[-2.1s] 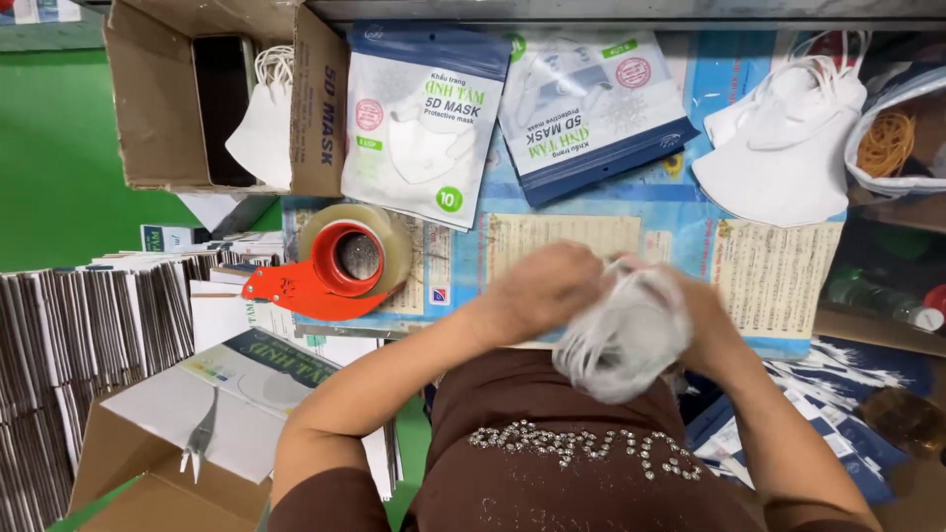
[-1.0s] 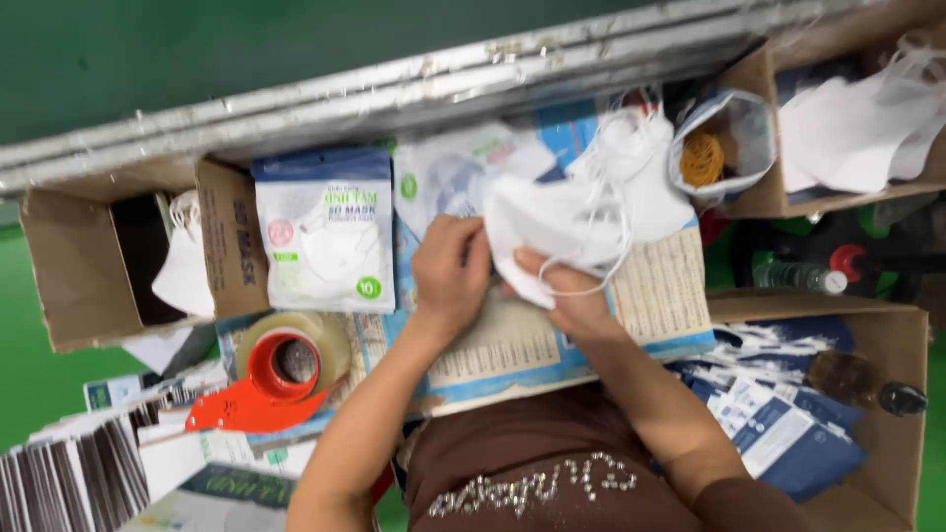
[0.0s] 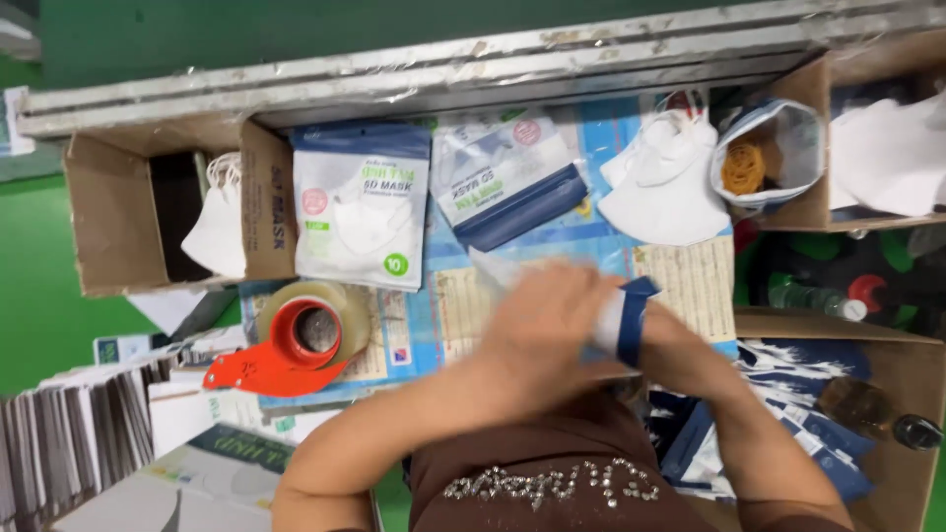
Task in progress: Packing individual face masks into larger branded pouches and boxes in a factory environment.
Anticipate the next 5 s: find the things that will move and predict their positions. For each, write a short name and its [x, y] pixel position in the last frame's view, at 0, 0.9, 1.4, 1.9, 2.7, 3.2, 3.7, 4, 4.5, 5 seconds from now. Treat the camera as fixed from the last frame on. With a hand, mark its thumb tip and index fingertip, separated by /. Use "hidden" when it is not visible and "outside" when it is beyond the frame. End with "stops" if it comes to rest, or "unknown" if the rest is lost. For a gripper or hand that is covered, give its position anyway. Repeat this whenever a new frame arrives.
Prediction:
blue and white mask pouch: [569, 307] [558, 344] [572, 335] [551, 306] [347, 189] [337, 214] stops
stack of white face masks: hidden hidden hidden outside outside [473, 197] [740, 322] [537, 328] [567, 389] [627, 256]
left hand: [607, 350]/[604, 281] [604, 328]/[610, 316] [593, 323]/[590, 304] [528, 254]/[517, 233] [329, 197]/[300, 167] [482, 238]/[474, 193] [457, 325]/[525, 297] [536, 376]/[536, 328] [545, 357]/[562, 331] [509, 221]/[508, 210]
right hand: [604, 330]/[582, 304] [572, 347]/[564, 303] [607, 324]/[605, 308] [619, 318]/[610, 303] outside [528, 240]/[509, 176] [612, 353]/[595, 296] [566, 343]/[568, 300] [568, 355]/[559, 300] [577, 277]/[572, 251]

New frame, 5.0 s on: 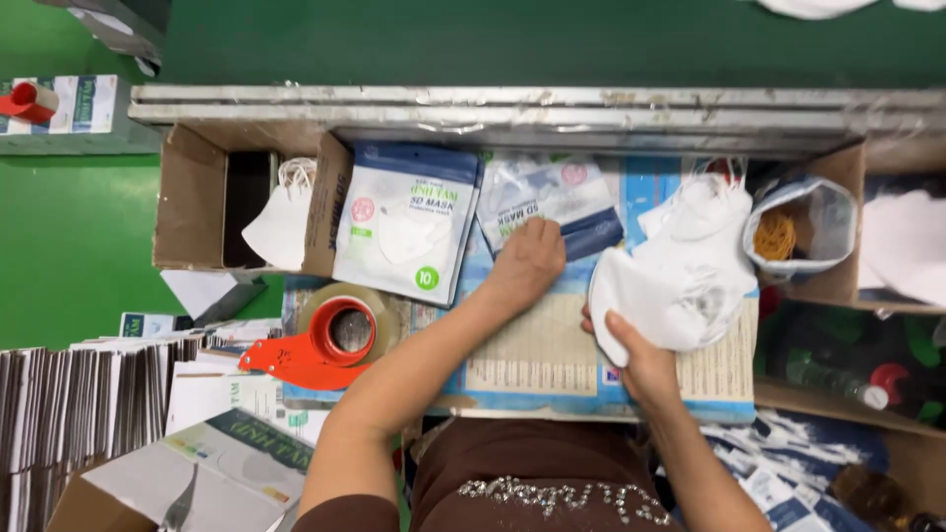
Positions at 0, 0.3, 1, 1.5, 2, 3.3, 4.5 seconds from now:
stack of white face masks: [661, 303] [647, 301] [737, 328] hidden hidden hidden hidden
blue and white mask pouch: [550, 207] [551, 204] [612, 233] [630, 348] [575, 363] [568, 342] [401, 213]
stack of white face masks: [813, 7] [813, 7] [813, 7] [813, 7] [813, 7] [813, 7] [520, 173]
left hand: [551, 254]/[552, 245] [557, 244]/[557, 236] [627, 313]/[627, 293] [671, 414]/[672, 378] [633, 363]/[617, 352] [544, 297]/[541, 271] [502, 225]/[474, 159]
right hand: [609, 317]/[607, 293] [604, 312]/[608, 285] [648, 321]/[658, 300] [657, 373]/[645, 352] [601, 349]/[619, 279] [643, 365]/[644, 365] [581, 172]/[572, 127]

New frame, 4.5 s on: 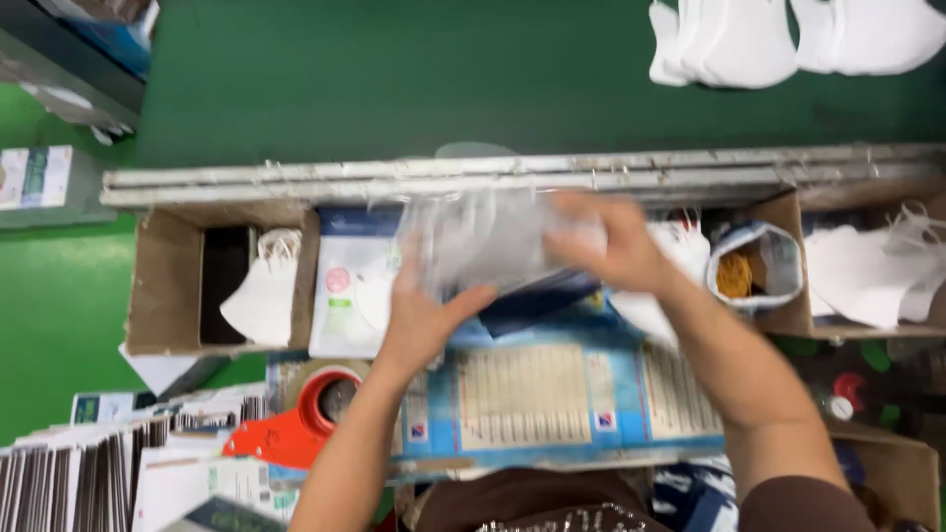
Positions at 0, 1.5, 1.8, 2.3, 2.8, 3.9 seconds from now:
stack of white face masks: [495, 241] [596, 467] [651, 335] [638, 351] [649, 347] [736, 408]
blue and white mask pouch: [540, 300] [540, 300] [523, 296] [538, 278] [541, 272] [603, 335]
left hand: [484, 301]/[451, 241] [556, 446]/[576, 426] [528, 327]/[532, 312] [548, 311]/[539, 300] [546, 321]/[550, 308] [642, 410]/[630, 385]
right hand: [556, 244]/[543, 203] [585, 433]/[573, 376] [606, 365]/[596, 350] [599, 362]/[591, 340] [604, 362]/[602, 336] [657, 382]/[655, 359]

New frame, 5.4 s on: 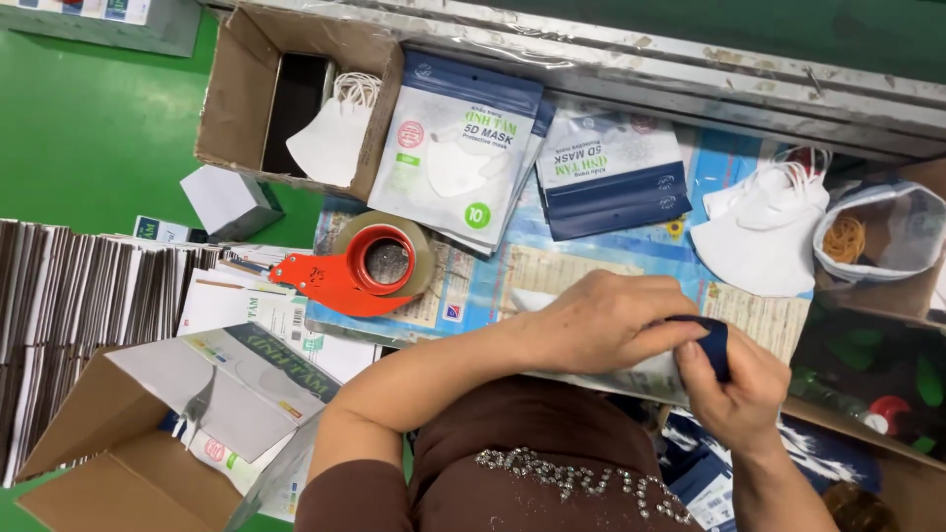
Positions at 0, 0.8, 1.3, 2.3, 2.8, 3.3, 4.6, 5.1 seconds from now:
blue and white mask pouch: [628, 352] [623, 349] [493, 176] [460, 154] stops
stack of white face masks: outside outside outside [651, 251] [659, 305] [644, 322] [728, 242] [746, 375]
blue and white mask pouch: [610, 174] [610, 174] [610, 174] [610, 174] [610, 174] [610, 174] [682, 168] [694, 228]
left hand: [689, 339]/[686, 324] [658, 314]/[649, 302] [491, 158]/[457, 99] [631, 265]/[635, 227] [563, 227]/[641, 287] [611, 345]/[617, 313] [648, 233]/[649, 222] [689, 303]/[696, 282]
right hand: [683, 339]/[688, 328] [684, 366]/[688, 365] [649, 198]/[661, 168] [663, 300]/[695, 213] [682, 343]/[686, 292] [639, 336]/[656, 295] [663, 255]/[655, 243] [679, 320]/[690, 297]

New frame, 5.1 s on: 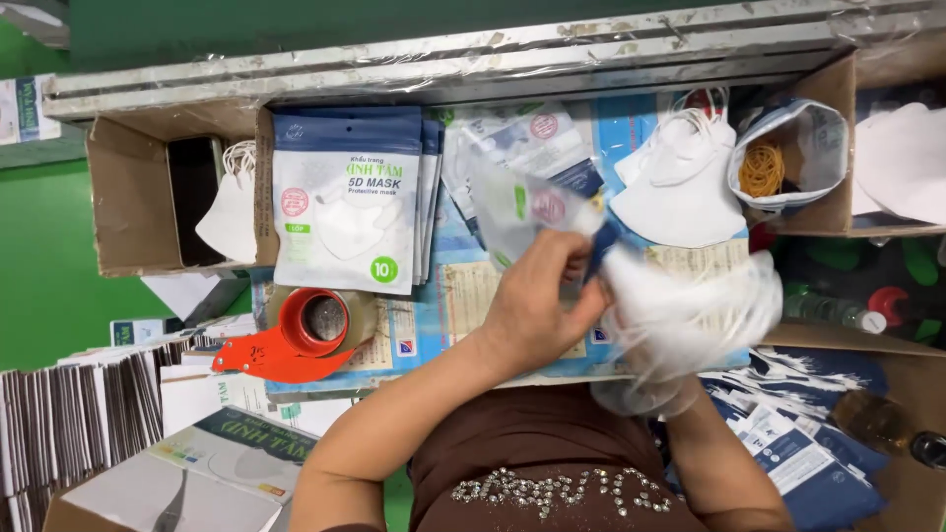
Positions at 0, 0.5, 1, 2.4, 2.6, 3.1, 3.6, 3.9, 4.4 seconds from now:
blue and white mask pouch: [540, 214] [579, 294] [556, 319] [352, 200] [354, 187] [352, 191] hidden hidden hidden
stack of filled mask pouches: hidden hidden hidden hidden [375, 188] [369, 192] [581, 328] [569, 285] [346, 396]
left hand: [589, 275]/[587, 253] [662, 345]/[670, 309] [630, 316]/[607, 313] [341, 185]/[270, 145] [335, 183]/[300, 160] [331, 181]/[300, 157] [504, 361]/[469, 277] [500, 362]/[470, 312] [282, 457]/[299, 416]
right hand: [613, 282]/[618, 256] [654, 315]/[655, 291] [599, 283]/[611, 218] [453, 136]/[437, 132] [460, 212]/[456, 202] [373, 213]/[382, 178] [560, 334]/[555, 288] [584, 353]/[579, 305] [504, 307]/[491, 283]

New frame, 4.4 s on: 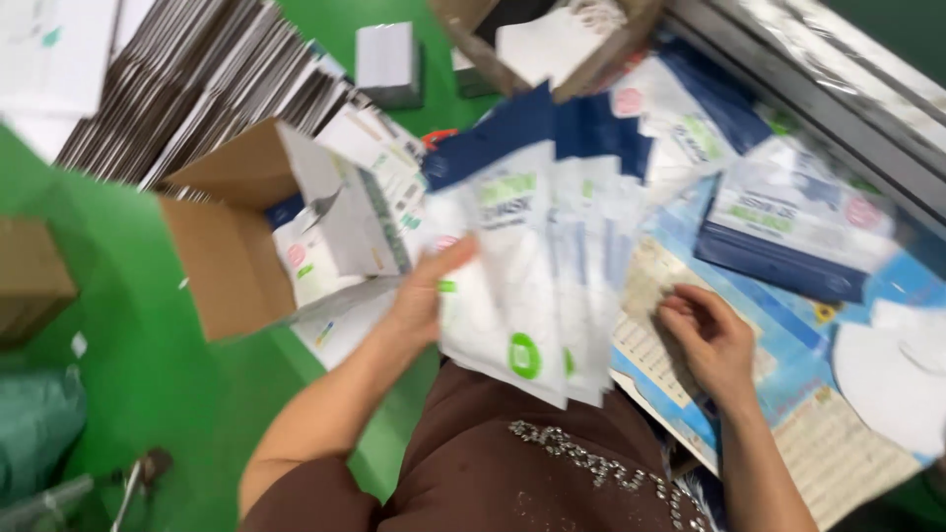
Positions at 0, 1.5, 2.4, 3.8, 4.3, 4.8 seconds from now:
stack of white face masks: hidden outside [719, 342] [694, 436] [888, 430] [858, 403]
blue and white mask pouch: [795, 222] [795, 222] [795, 222] [795, 222] [836, 252] [848, 247]
left hand: [455, 239]/[478, 226] [469, 251]/[468, 244] [693, 361]/[732, 314] [683, 395]/[723, 394] [789, 297]/[797, 293] [802, 287]/[827, 280]
right hand: [672, 314]/[678, 288] outside [706, 383]/[762, 347] [708, 414]/[743, 362] [821, 390]/[828, 368] [801, 379]/[808, 361]

